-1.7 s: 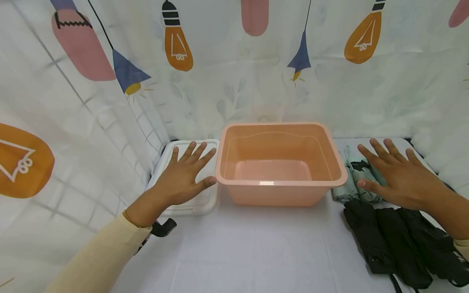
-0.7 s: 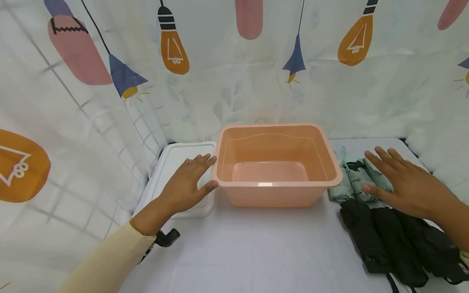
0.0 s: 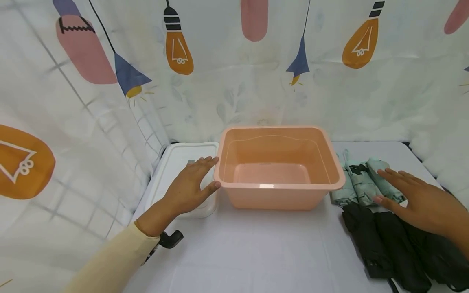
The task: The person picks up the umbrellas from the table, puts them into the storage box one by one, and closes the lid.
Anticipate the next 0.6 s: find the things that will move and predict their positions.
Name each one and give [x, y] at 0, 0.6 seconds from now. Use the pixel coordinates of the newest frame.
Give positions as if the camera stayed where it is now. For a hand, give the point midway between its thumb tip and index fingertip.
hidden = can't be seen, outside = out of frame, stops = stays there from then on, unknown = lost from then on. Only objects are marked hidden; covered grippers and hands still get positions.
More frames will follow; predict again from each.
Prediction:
right hand: [374, 186] [388, 194]

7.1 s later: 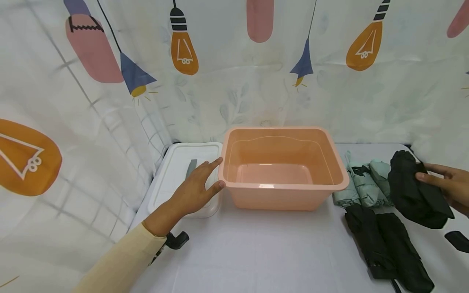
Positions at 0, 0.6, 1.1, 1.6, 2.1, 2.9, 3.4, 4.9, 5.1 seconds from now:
black folded umbrella: [416, 191] [410, 180] [403, 174] [398, 167] [390, 161] [375, 155] [367, 153] [348, 151] [342, 152]
right hand: [419, 171] [411, 161] [405, 154] [396, 147] [388, 141] [372, 135] [364, 133] [339, 131] [338, 132]

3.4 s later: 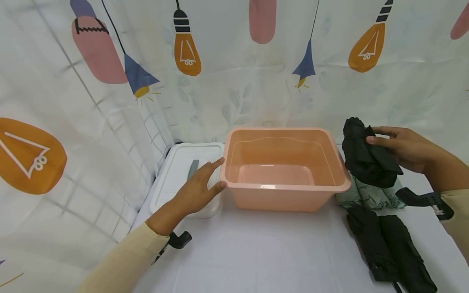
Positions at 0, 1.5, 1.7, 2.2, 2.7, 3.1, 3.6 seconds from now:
black folded umbrella: [369, 154] [350, 152] [344, 153] [263, 174] stops
right hand: [366, 134] [341, 132] [340, 133] [339, 137] [347, 144] [358, 153] [372, 168]

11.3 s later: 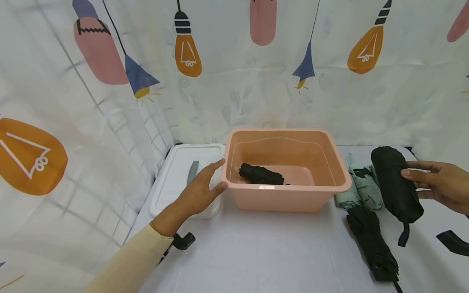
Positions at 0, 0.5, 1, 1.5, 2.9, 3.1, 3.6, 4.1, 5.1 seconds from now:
black folded umbrella: [396, 184] [388, 174] [375, 166] [361, 159] [301, 174] stops
right hand: [403, 169] [392, 159] [376, 150] [364, 143] [343, 141] [346, 147] [355, 164] [367, 178] [385, 207]

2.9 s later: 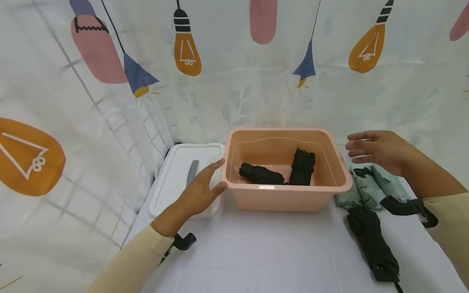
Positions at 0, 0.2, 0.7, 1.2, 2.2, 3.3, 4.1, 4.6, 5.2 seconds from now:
right hand: [344, 141] [347, 147] [355, 164] [367, 178] [386, 207] [384, 232] [374, 236] [370, 236] [367, 236]

